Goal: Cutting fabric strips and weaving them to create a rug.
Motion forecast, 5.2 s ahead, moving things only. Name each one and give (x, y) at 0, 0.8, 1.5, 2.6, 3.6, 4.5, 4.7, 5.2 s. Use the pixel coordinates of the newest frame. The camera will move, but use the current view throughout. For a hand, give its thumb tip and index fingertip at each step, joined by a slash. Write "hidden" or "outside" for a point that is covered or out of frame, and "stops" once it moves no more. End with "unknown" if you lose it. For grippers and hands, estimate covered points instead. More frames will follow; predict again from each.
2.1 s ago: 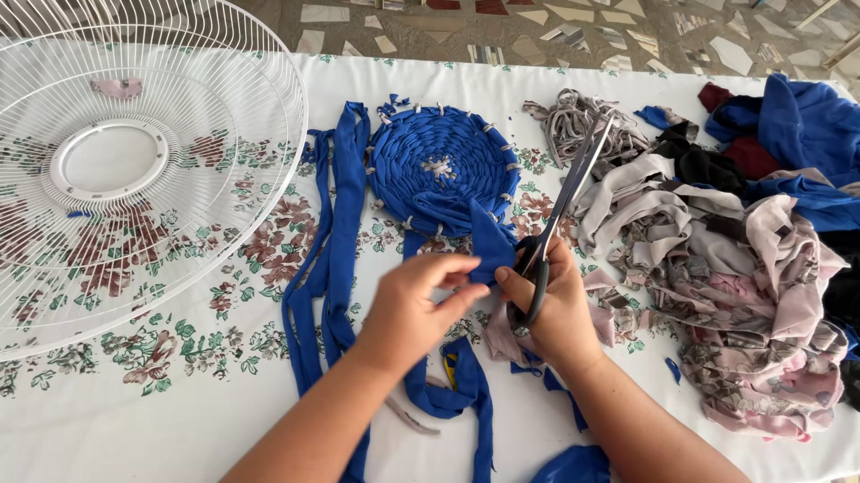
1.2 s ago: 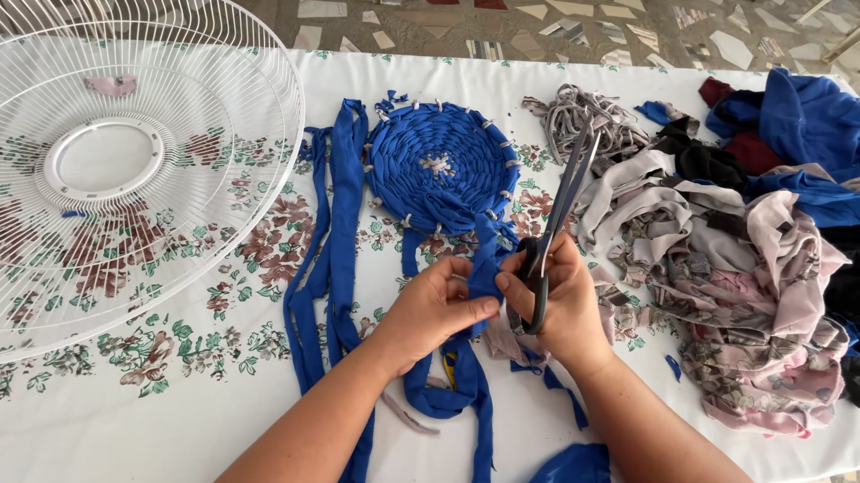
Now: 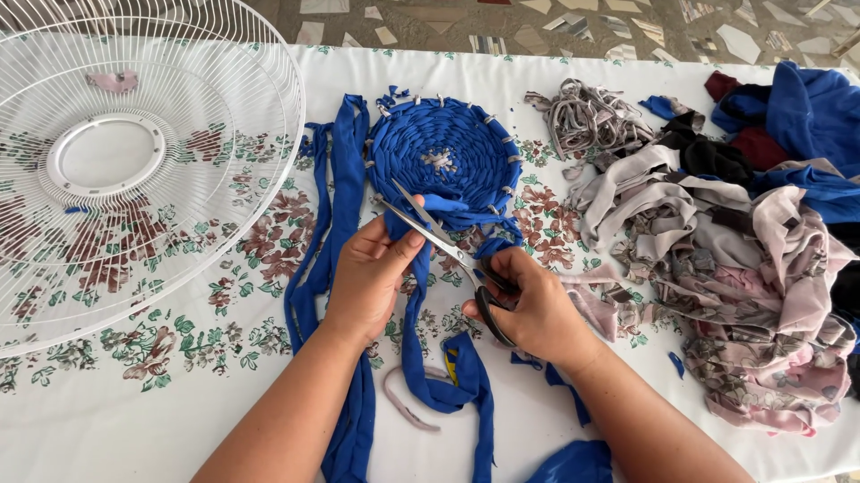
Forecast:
black-handled scissors: (466, 262) (472, 259) (612, 206) (533, 242) (477, 257) (477, 253) (478, 252) (473, 258)
long blue fabric strip with yellow mark: (414, 335) (415, 332) (469, 343) (468, 342) (420, 330) stops
left hand: (422, 236)/(414, 198) (421, 231)/(388, 173) (497, 311)/(498, 282) (495, 278)/(485, 262) (421, 228)/(377, 170) (425, 233)/(374, 170) (429, 235)/(376, 167) (428, 234)/(361, 173)
right hand: (463, 311)/(492, 281) (467, 310)/(497, 270) (546, 239)/(581, 234) (495, 283)/(524, 260) (474, 314)/(506, 268) (474, 308)/(506, 270) (477, 307)/(507, 276) (467, 306)/(502, 284)

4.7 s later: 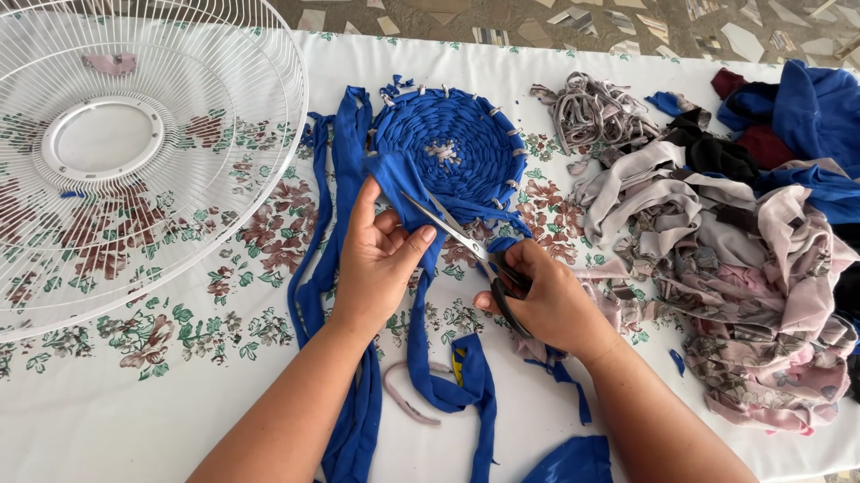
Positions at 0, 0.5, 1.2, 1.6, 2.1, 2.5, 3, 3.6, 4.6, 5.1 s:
black-handled scissors: (478, 251) (473, 256) (470, 257) (470, 255) (473, 255) (475, 254) (474, 253) (567, 202) (584, 213) (584, 213)
long blue fabric strip with yellow mark: (418, 329) (419, 331) (420, 333) (418, 331) (422, 334) (421, 343) (420, 345) (419, 344) (416, 346) (459, 346)
left hand: (430, 232)/(377, 164) (429, 232)/(362, 170) (420, 222)/(370, 171) (431, 235)/(379, 178) (436, 240)/(381, 184) (449, 249)/(398, 185) (450, 253)/(401, 189) (447, 251)/(399, 188) (461, 270)/(447, 268) (500, 299)/(492, 274)
right hand: (477, 305)/(507, 275) (467, 304)/(502, 283) (466, 305)/(506, 278) (465, 305)/(506, 281) (469, 304)/(505, 290) (469, 305)/(508, 286) (469, 305)/(506, 286) (557, 247)/(584, 229) (606, 214)/(616, 210) (489, 279)/(495, 279)

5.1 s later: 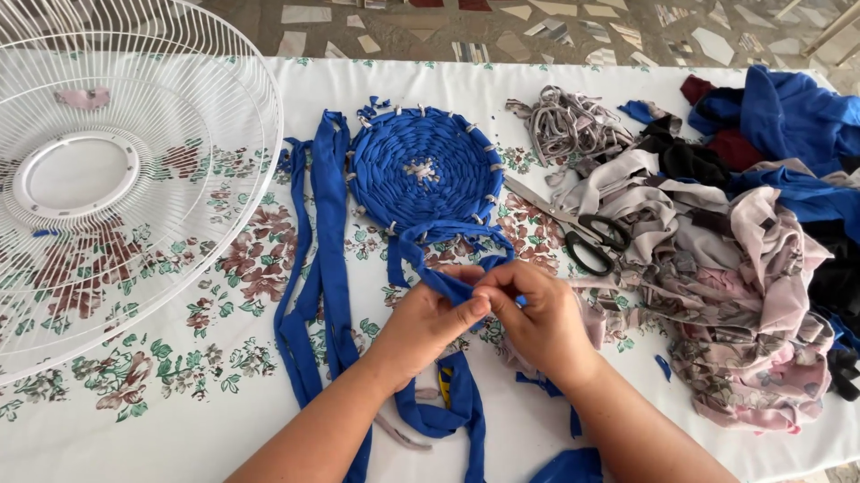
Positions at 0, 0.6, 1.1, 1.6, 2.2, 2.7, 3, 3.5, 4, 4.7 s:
black-handled scissors: (567, 223) (567, 223) (572, 222) (593, 222) (494, 276) (493, 278) (491, 276) (498, 254) (487, 269) (484, 273)
long blue fabric strip with yellow mark: (450, 360) (409, 371) (412, 333) stops
left hand: (488, 311)/(480, 285) (457, 279)/(465, 264) (425, 260)/(422, 248) (401, 251)/(386, 219) (386, 239)/(377, 213) (393, 260)/(377, 210) (393, 252)/(377, 214) (405, 261)/(386, 216) (402, 249)/(369, 204) (409, 254)/(381, 209)
right hand: (476, 290)/(483, 290) (518, 253)/(522, 268) (588, 253)/(608, 233) (586, 229)/(585, 234) (510, 335)/(522, 284) (520, 332)/(528, 282) (525, 325)/(532, 277) (514, 303)/(533, 261) (509, 315)/(524, 274) (509, 320)/(517, 281)

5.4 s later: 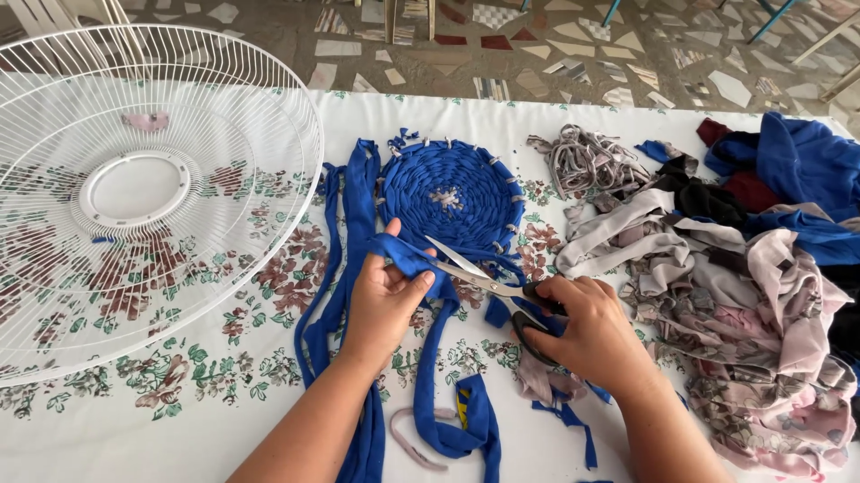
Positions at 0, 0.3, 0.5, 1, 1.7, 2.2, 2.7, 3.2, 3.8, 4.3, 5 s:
black-handled scissors: (500, 290) (498, 288) (494, 288) (488, 295) (487, 295) (500, 287) (592, 244) stops
long blue fabric strip with yellow mark: (430, 349) (429, 348) (428, 348) (432, 351) (432, 351) (431, 349) (433, 349) (471, 271) (435, 307) (527, 319) (466, 297)
left hand: (429, 279)/(392, 223) (440, 288)/(404, 226) (438, 282)/(403, 225) (436, 282)/(411, 228) (434, 279)/(401, 220) (436, 284)/(402, 222) (437, 275)/(449, 265) (409, 264)/(427, 287) (430, 161)/(446, 164) (504, 263)/(487, 257) (403, 219)/(414, 218)
right hand: (521, 337)/(541, 299) (514, 336)/(535, 299) (509, 336)/(531, 300) (502, 340)/(527, 310) (498, 339)/(525, 312) (504, 337)/(536, 301) (592, 277)/(605, 246) (642, 267)/(627, 281) (547, 283)/(572, 215) (584, 167)/(564, 168) (495, 274)/(486, 272)

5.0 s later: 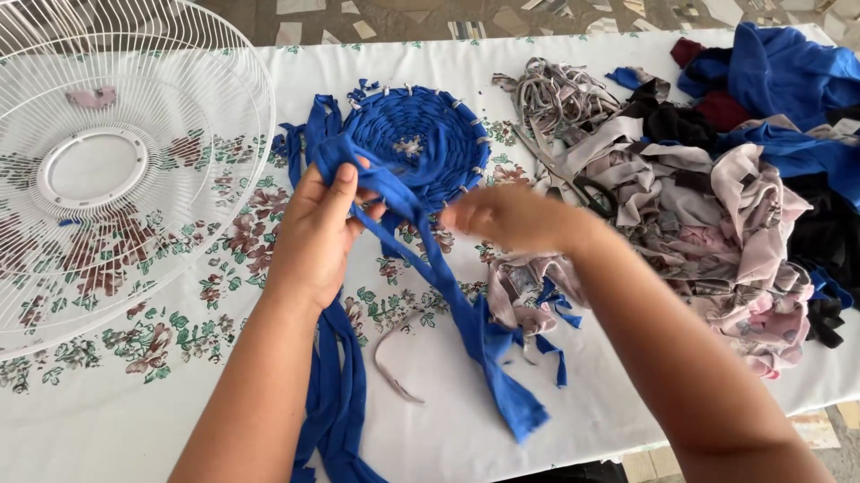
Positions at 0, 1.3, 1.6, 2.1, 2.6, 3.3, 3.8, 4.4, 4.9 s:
black-handled scissors: (564, 181) (564, 181) (564, 181) (564, 181) (564, 181) (562, 184) (544, 196) (470, 227) (477, 229)
long blue fabric strip with yellow mark: (423, 241) (432, 198) (423, 192) (427, 229) (427, 255) (430, 240) (429, 222) (401, 189) (426, 194)
left hand: (349, 167)/(363, 166) (272, 160)/(291, 162) (239, 155)/(257, 159) (394, 213)/(381, 207) (413, 234)/(371, 189) (429, 227)/(436, 210) (444, 181)/(435, 174) (381, 127)/(388, 118) (427, 155)/(431, 164)
right hand: (454, 219)/(449, 220) (614, 202)/(596, 223) (626, 177)/(616, 197) (528, 218)/(504, 195) (478, 235)/(472, 194) (559, 205)/(586, 201) (548, 228)/(575, 213) (508, 280)/(456, 271) (497, 282)/(462, 275)

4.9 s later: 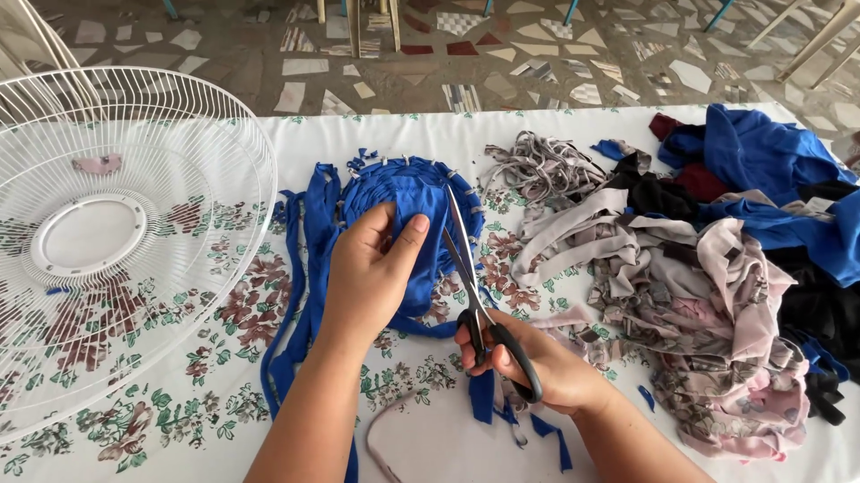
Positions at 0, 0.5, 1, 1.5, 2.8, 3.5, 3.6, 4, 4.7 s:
black-handled scissors: (474, 298) (478, 301) (482, 298) (476, 313) (470, 326) (473, 333) (485, 316) (487, 299) (518, 312)
long blue fabric strip with yellow mark: (423, 262) (435, 266) (442, 266) (416, 265) (398, 287) (400, 312) (413, 292) (438, 268) (431, 301)
left hand: (424, 225)/(428, 232) (441, 236)/(433, 268) (445, 244)/(432, 260) (414, 225)/(417, 250) (399, 253)/(399, 275) (405, 288)/(409, 293) (408, 271)/(410, 282) (431, 240)/(430, 262) (428, 270)/(428, 295)
right hand: (496, 353)/(460, 339) (494, 355)/(466, 349) (492, 358)/(469, 341) (483, 370)/(487, 367) (484, 388)/(486, 380) (490, 394)/(505, 393) (493, 378)/(505, 376) (507, 356)/(490, 351) (515, 367)/(512, 370)

